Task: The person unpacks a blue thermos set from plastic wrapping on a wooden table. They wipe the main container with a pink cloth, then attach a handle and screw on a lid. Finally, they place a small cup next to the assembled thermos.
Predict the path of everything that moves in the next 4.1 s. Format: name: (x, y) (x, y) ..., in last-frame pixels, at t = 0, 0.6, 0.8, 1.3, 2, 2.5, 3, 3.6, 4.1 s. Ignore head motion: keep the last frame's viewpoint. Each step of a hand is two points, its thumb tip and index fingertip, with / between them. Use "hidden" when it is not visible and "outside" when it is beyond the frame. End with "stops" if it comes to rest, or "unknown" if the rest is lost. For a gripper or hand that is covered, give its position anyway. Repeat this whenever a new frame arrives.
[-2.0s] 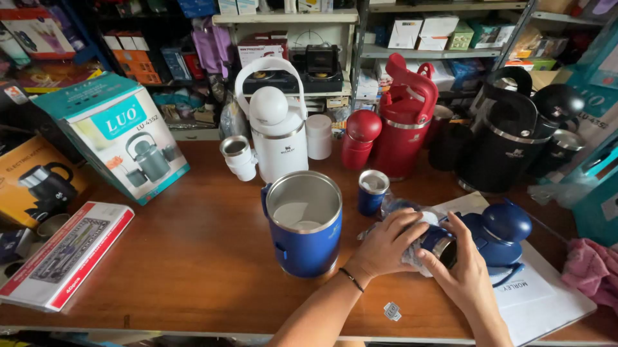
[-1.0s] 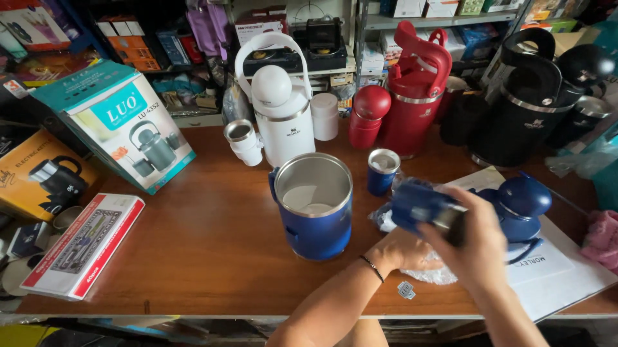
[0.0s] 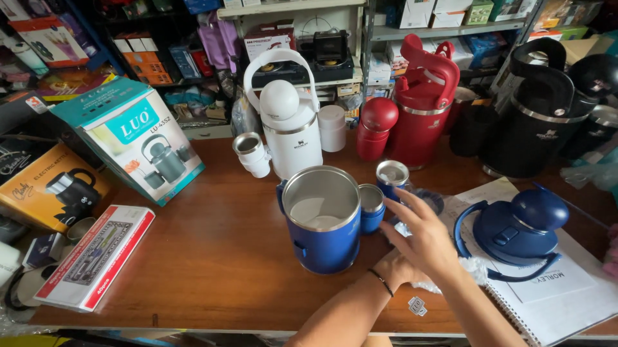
clear bubble wrap bag: (467, 271) (443, 246) (446, 244) (464, 253) (442, 244) (459, 242) (457, 240) (453, 243) (451, 236)
left hand: (433, 248)/(444, 244) (436, 234)/(432, 228) (450, 238)/(443, 221) (463, 248)/(463, 236) (438, 218)/(426, 231) (458, 259)/(463, 238) (456, 242)/(443, 238) (456, 245)/(453, 238) (445, 231)/(441, 221)
right hand: (383, 227)/(385, 200) (435, 262)/(466, 232) (453, 255)/(459, 259) (464, 259)/(483, 249) (440, 258)/(444, 242) (467, 250)/(473, 263) (459, 252)/(462, 238) (462, 250)/(465, 248) (448, 255)/(460, 252)

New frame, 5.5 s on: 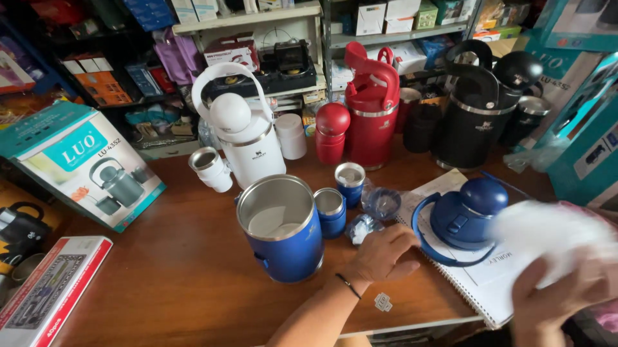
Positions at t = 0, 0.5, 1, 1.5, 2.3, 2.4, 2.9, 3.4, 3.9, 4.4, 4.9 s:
blue steel-rimmed tumbler with sleeve: (329, 212) (329, 212) (329, 212) (329, 212) (329, 212) (329, 212) (329, 212) (335, 204) (355, 209) (384, 205) (392, 195)
clear bubble wrap bag: (550, 236) (552, 220) (536, 229) stops
left hand: (418, 264)/(416, 245) (423, 264)/(405, 264) (407, 240)/(396, 244) (394, 233)/(382, 227) (371, 213)/(368, 207) (366, 210)/(367, 205) (353, 200)/(356, 198) (358, 208)/(365, 200) (371, 220)/(381, 218) (396, 231)/(378, 216) (395, 228)/(364, 188)
right hand: (538, 259)/(572, 247) (518, 234)/(537, 223) (422, 230)/(426, 221) (375, 219)/(378, 197) (374, 216)/(377, 205) (374, 218)/(378, 206) (374, 217)/(377, 206) (373, 219)/(377, 201) (356, 246)/(368, 199) (360, 235)/(375, 203) (381, 218)/(397, 189)

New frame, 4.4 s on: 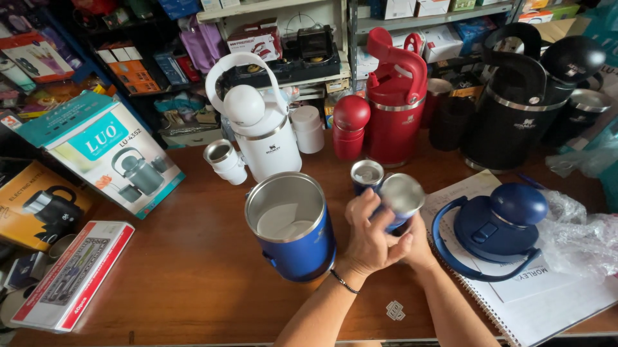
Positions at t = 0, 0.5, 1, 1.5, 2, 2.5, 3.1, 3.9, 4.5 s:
blue steel-rimmed tumbler with sleeve: (398, 204) (408, 193) (411, 197) (414, 196) (415, 202) (414, 208) (393, 207) (380, 211) (377, 213)
left hand: (411, 232)/(392, 215) (411, 229)/(379, 184) (415, 244)/(391, 190) (418, 239)/(383, 191) (412, 241)/(394, 204) (403, 235)/(391, 193) (385, 209)/(359, 176) (368, 198)/(353, 174) (362, 200)/(350, 177)
right hand: (374, 233)/(392, 199) (398, 216)/(418, 185) (396, 213)/(423, 181) (433, 201)/(406, 201) (437, 209)/(410, 207) (430, 214)/(412, 207) (383, 231)/(404, 187) (369, 245)/(382, 198) (368, 252)/(379, 201)

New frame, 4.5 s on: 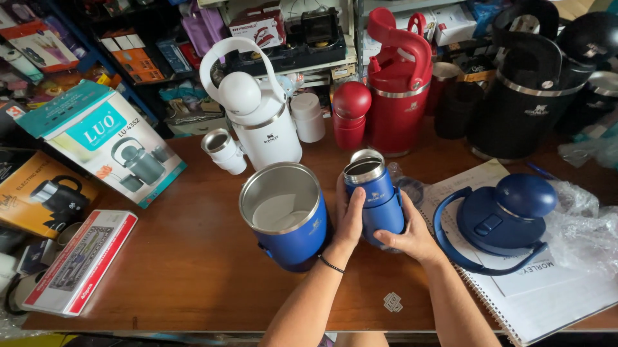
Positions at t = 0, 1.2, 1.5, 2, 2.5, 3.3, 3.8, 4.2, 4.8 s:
blue steel-rimmed tumbler with sleeve: (376, 202) (375, 201) (373, 201) (383, 200) (402, 206) (399, 205) (381, 198) (385, 196) (380, 200)
left hand: (363, 189)/(351, 167) (352, 184)/(341, 162) (342, 182)/(330, 160) (372, 202)/(353, 166) (388, 211)/(375, 171) (409, 224)/(381, 179) (390, 207)/(361, 169) (385, 202)/(352, 165) (363, 188)/(351, 165)
right hand: (369, 240)/(380, 190) (384, 237)/(385, 190) (401, 227)/(384, 190) (424, 186)/(388, 200) (426, 186)/(394, 197) (431, 187)/(391, 195) (396, 215)/(389, 190) (395, 211)/(391, 185) (398, 208)/(389, 190)

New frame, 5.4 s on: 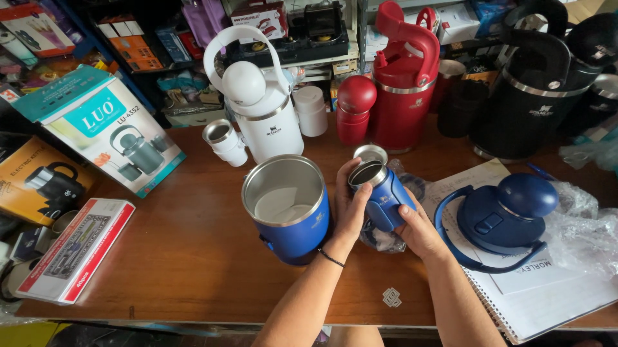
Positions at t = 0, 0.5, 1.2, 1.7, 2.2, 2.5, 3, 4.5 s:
blue steel-rimmed tumbler with sleeve: (381, 195) (381, 195) (395, 194) (406, 196) (395, 188) (396, 186) (400, 185) (379, 191)
left hand: (365, 184)/(356, 159) (366, 184)/(354, 159) (373, 193)/(362, 159) (414, 224)/(390, 172) (406, 211)/(374, 170) (407, 210)/(377, 170) (396, 203)/(378, 170) (387, 198)/(360, 166)
right hand: (401, 205)/(392, 185) (399, 206)/(393, 184) (427, 196)/(393, 188) (444, 180)/(390, 192) (407, 214)/(406, 171) (399, 217)/(403, 177) (399, 209)/(404, 179) (370, 228)/(390, 175)

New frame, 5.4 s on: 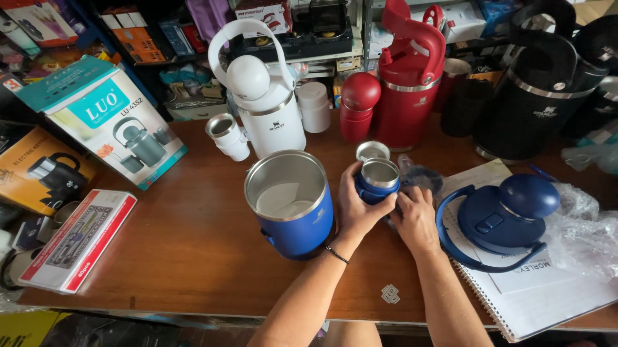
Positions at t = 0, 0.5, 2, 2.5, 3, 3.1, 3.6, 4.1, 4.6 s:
blue steel-rimmed tumbler with sleeve: (377, 182) (372, 190) (317, 229) stops
large blue thermos body: (290, 205) (290, 205) (286, 215) (286, 210) (284, 223) (281, 224) (276, 231) (280, 227) (282, 228)
pink cloth: hidden hidden outside (580, 346) outside outside (307, 243) (310, 242) (313, 250)
left hand: (393, 196)/(361, 163) (386, 191)/(374, 168) (300, 197)/(291, 168) (283, 195)/(265, 211) (240, 176)/(230, 204) (241, 177)/(233, 206) (258, 185)/(239, 213) (264, 185)/(245, 208) (267, 188)/(238, 207)

